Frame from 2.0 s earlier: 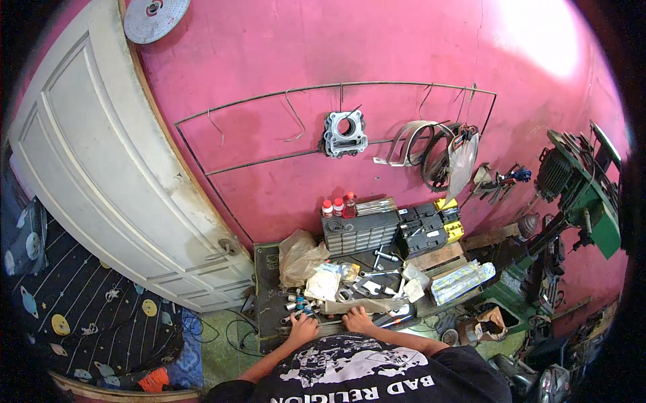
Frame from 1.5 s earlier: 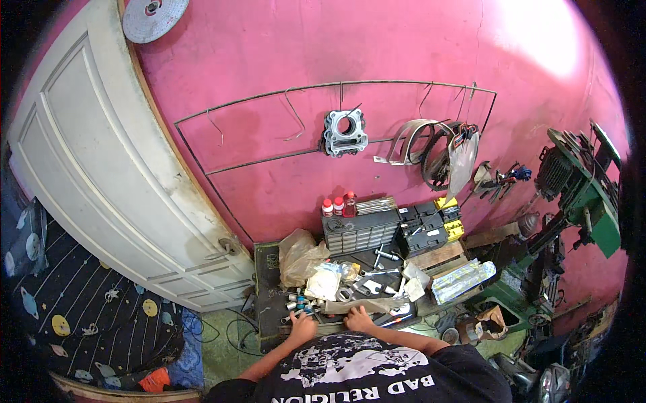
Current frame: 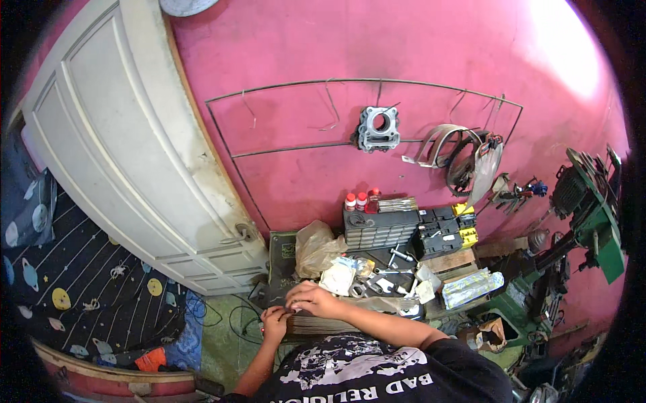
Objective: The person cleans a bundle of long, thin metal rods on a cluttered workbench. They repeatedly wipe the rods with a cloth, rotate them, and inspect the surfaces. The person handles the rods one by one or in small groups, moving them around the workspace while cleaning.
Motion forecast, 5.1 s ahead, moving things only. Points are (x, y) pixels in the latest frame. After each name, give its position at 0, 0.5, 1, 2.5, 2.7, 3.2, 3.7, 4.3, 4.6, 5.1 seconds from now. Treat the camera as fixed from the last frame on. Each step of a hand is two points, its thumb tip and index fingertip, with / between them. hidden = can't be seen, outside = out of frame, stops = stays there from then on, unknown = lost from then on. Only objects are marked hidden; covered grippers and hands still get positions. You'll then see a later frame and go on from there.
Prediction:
small bundle of thin metal rods: (289, 310) (272, 312) (274, 312) (288, 288) (316, 295) (379, 305) (447, 325) (431, 316) (409, 312) (385, 311)
left hand: (289, 315)/(288, 312) (281, 318)/(279, 314) (280, 317)/(280, 313) (290, 290)/(294, 289) (320, 294)/(324, 294) (372, 300)/(376, 300) (410, 310)/(413, 311) (393, 310)/(399, 313) stops
right hand: (296, 308)/(291, 304) (273, 313)/(269, 311) (276, 310)/(274, 308) (333, 307)/(333, 308) (362, 314)/(362, 314) (417, 330)/(419, 332) (485, 336)/(485, 342) (465, 318)/(468, 321) (437, 312)/(441, 315) (412, 307)/(414, 308)

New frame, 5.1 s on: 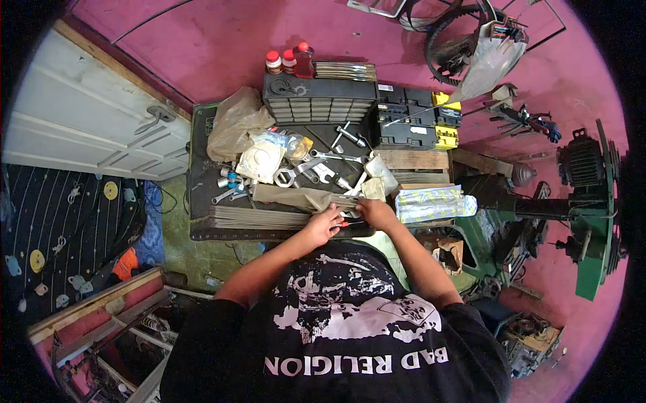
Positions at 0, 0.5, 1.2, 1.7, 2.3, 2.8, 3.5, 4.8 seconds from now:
left hand: (332, 202)/(337, 206) (321, 212)/(330, 213) (233, 221)/(232, 218) (236, 218)/(237, 205) (242, 208)/(244, 206) (237, 214)/(238, 212) (247, 209)/(251, 209) (238, 209)/(239, 208)
right hand: (356, 207)/(359, 208) (360, 212)/(365, 205) (362, 217)/(371, 215) (327, 223)/(330, 216) (288, 216)/(283, 205) (281, 213)/(280, 208) stops

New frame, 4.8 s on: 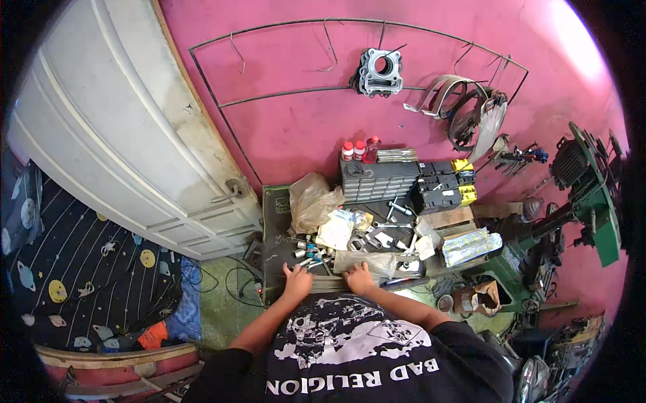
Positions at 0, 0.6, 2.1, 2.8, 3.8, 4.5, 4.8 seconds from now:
small bundle of thin metal rods: hidden hidden hidden (282, 261) (268, 263) (265, 252) (293, 257)
left hand: (309, 279)/(310, 278) (316, 277)/(314, 274) (317, 283)/(317, 280) (282, 270)/(281, 267) (278, 267)/(277, 262) (249, 249)/(250, 245) (272, 258)/(276, 258)
right hand: (349, 279)/(348, 276) (352, 276)/(351, 273) (350, 277)/(348, 273) (285, 252)/(283, 250) (275, 264)/(269, 259) (313, 261)/(309, 256) (322, 251)/(317, 247)

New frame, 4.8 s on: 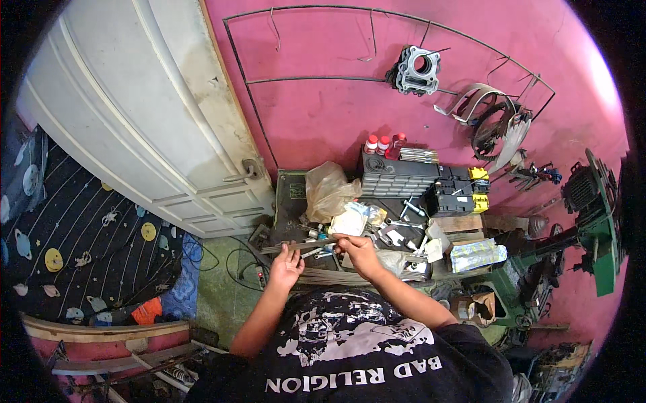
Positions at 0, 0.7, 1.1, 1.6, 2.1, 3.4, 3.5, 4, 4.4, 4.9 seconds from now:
small bundle of thin metal rods: (305, 245) (280, 253) (280, 255) (291, 253) (410, 269) (419, 273) (417, 273) (411, 279) (402, 273) (376, 265)
translucent brownish plastic sleeve: (385, 262) (385, 262) (385, 262) (385, 262) (398, 253) (386, 255) (385, 255) (382, 256) (379, 257) (375, 258)
left hand: (281, 244)/(286, 245) (290, 258)/(287, 251) (288, 258)/(287, 255) (289, 256)/(291, 252) (373, 268)/(371, 265) (391, 264)/(392, 263) stops
right hand: (336, 243)/(331, 238) (282, 249)/(280, 246) (282, 252)/(279, 248) (304, 245)/(301, 241) (461, 267)/(457, 266) (454, 282)/(453, 282) (453, 283)/(452, 283) (444, 288)/(443, 290) (439, 277)/(436, 278) (409, 263)/(403, 264)

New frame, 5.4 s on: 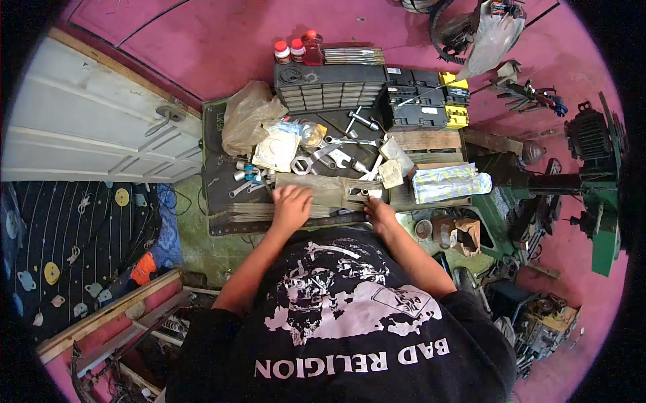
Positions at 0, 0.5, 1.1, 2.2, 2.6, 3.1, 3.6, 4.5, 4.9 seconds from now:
small bundle of thin metal rods: hidden hidden hidden hidden hidden hidden hidden (291, 195) (206, 174)
left hand: (311, 199)/(310, 191) (275, 202)/(269, 185) (256, 212)/(258, 203) (259, 202)/(263, 204) (262, 203)/(261, 201) (263, 202)/(264, 201) (264, 203)/(265, 199) (253, 207)/(256, 205) (224, 205)/(227, 202)
right hand: (371, 196)/(366, 197) (376, 199)/(373, 178) (313, 212)/(306, 203) (303, 203)/(305, 201) (301, 203)/(303, 200) (301, 204)/(304, 202) (299, 201)/(301, 200) (300, 196)/(302, 194) (262, 188)/(252, 172)

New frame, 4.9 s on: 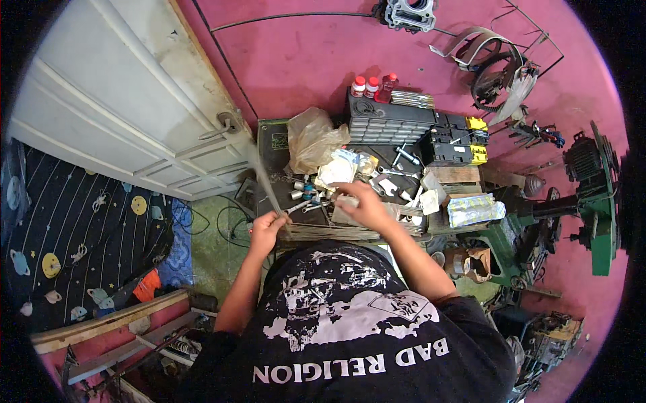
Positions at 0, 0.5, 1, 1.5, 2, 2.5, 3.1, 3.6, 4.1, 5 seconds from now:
small bundle of thin metal rods: (268, 187) (276, 209) (274, 209) (255, 207) (261, 209) (262, 210) (366, 203) (432, 231) (430, 227) (376, 215)
left hand: (283, 220)/(286, 218) (279, 210)/(285, 210) (274, 218)/(264, 207) (270, 211)/(268, 209) (270, 214)/(269, 210) (273, 213)/(271, 209) (323, 221)/(323, 219) (384, 221)/(394, 218) (382, 221)/(385, 221) (387, 223)/(389, 221)
right hand: (339, 204)/(332, 188) (308, 238)/(296, 234) (281, 207)/(277, 205) (258, 207)/(254, 200) (263, 211)/(261, 204) (267, 211)/(265, 205) (409, 182)/(405, 180) (476, 240)/(472, 241) (459, 229)/(456, 230) (401, 215)/(397, 217)

